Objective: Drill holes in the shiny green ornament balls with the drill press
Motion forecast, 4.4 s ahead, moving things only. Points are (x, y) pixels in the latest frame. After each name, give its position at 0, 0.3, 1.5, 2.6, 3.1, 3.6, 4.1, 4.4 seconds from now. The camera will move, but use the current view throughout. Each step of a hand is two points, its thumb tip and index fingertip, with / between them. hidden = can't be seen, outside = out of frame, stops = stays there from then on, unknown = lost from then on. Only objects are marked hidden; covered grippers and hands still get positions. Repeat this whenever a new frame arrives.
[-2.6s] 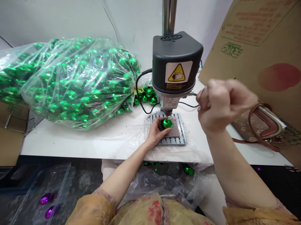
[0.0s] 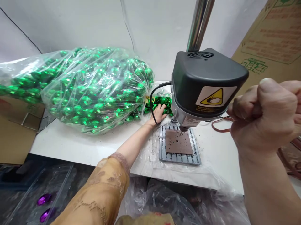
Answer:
drill press feed lever: (228, 111) (228, 109) (234, 114) (224, 118) (222, 120) (227, 115) stops
shiny green ornament ball: hidden (147, 112) (177, 137) (179, 138) (179, 138) (179, 137) (182, 194) hidden
right hand: (263, 83)/(264, 114) (265, 82)/(262, 113) (270, 78)/(260, 112) (257, 124)/(257, 146) (236, 131)/(249, 150) (254, 106)/(257, 134) (264, 87)/(264, 115) (266, 87)/(263, 117)

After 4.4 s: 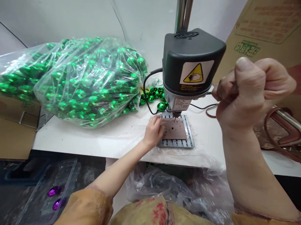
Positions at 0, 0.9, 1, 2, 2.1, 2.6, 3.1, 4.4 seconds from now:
shiny green ornament ball: (162, 107) (164, 119) (165, 120) (173, 123) (174, 125) stops
left hand: (160, 126)/(166, 122) (162, 116)/(162, 113) (164, 118)/(161, 115) (173, 125)/(170, 117) (175, 128)/(172, 119) (176, 130)/(172, 120) (176, 130)/(173, 120) (176, 130)/(170, 121)
right hand: (241, 60)/(239, 91) (240, 62)/(238, 91) (241, 62)/(238, 90) (243, 58)/(238, 91) (243, 59)/(238, 92) (241, 78)/(238, 108) (226, 97)/(230, 119) (232, 63)/(238, 91)

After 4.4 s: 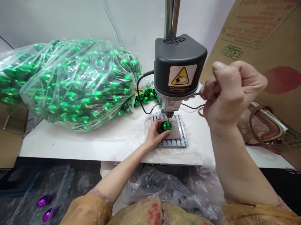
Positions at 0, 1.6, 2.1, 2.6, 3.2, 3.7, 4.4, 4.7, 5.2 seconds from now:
shiny green ornament ball: hidden hidden hidden hidden (162, 118) (162, 121) (168, 125) stops
right hand: (214, 67)/(221, 93) (221, 63)/(221, 91) (220, 63)/(223, 89) (221, 63)/(221, 89) (220, 61)/(220, 90) (221, 62)/(220, 90) (222, 60)/(222, 89) (222, 62)/(222, 91) (218, 94)/(221, 115)

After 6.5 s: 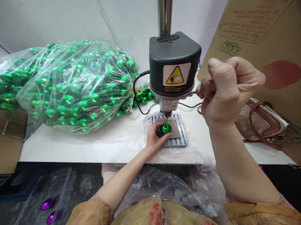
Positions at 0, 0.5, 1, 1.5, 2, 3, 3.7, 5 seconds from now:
shiny green ornament ball: (166, 129) (169, 167) hidden hidden hidden hidden hidden hidden
shiny green ornament ball: hidden hidden hidden (135, 111) (160, 120) (167, 125) (168, 125) (173, 174)
left hand: (171, 134)/(165, 125) (148, 143)/(148, 139) (148, 103)/(150, 99) (140, 112)/(136, 107) (160, 119)/(157, 114) (170, 130)/(166, 119) (170, 130)/(165, 120) (167, 183)/(178, 182)
right hand: (212, 59)/(219, 87) (213, 62)/(216, 89) (213, 62)/(217, 91) (213, 62)/(214, 90) (213, 59)/(216, 90) (214, 78)/(219, 104) (204, 105)/(212, 121) (212, 59)/(218, 87)

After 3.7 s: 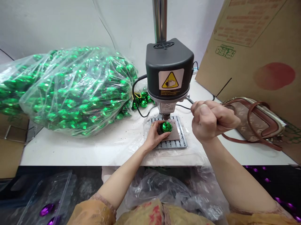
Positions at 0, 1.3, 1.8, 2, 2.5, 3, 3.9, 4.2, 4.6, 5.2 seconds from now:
drill press feed lever: (190, 101) (190, 96) (188, 95) (188, 94) (190, 95) (190, 95) (191, 95) (191, 95) (191, 98) (190, 103)
shiny green ornament ball: (167, 127) (174, 177) hidden hidden hidden hidden hidden hidden hidden hidden
shiny green ornament ball: hidden hidden hidden hidden (129, 113) (160, 124) (164, 127) stops
left hand: (169, 132)/(164, 122) (167, 186)/(178, 185) (145, 103)/(144, 102) (150, 103)/(147, 100) (122, 110)/(123, 109) (161, 124)/(155, 120) (169, 131)/(164, 121) stops
right hand: (199, 108)/(208, 123) (204, 65)/(211, 91) (201, 67)/(208, 92) (203, 66)/(208, 93) (204, 67)/(207, 93) (205, 67)/(210, 93) (206, 63)/(212, 93) (207, 66)/(212, 94) (205, 95)/(213, 114) (195, 114)/(205, 128)

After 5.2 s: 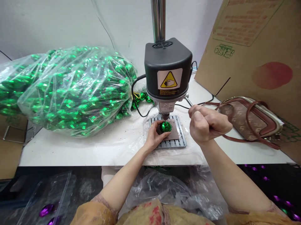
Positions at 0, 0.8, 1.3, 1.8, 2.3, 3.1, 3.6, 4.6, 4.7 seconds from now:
drill press feed lever: (189, 103) (189, 93) (187, 92) (186, 90) (189, 92) (190, 92) (189, 97) (189, 101) (190, 97)
shiny green ornament ball: (166, 127) (176, 178) hidden hidden hidden hidden hidden hidden hidden
shiny green ornament ball: hidden hidden hidden (141, 102) (152, 128) (166, 126) stops
left hand: (170, 132)/(164, 122) (172, 180)/(169, 167) unknown
right hand: (194, 113)/(205, 127) (200, 58)/(210, 83) (200, 59)/(208, 84) (201, 59)/(207, 83) (204, 58)/(209, 84) (203, 54)/(210, 84) (204, 93)/(212, 114) (194, 109)/(205, 125) (203, 89)/(212, 112)

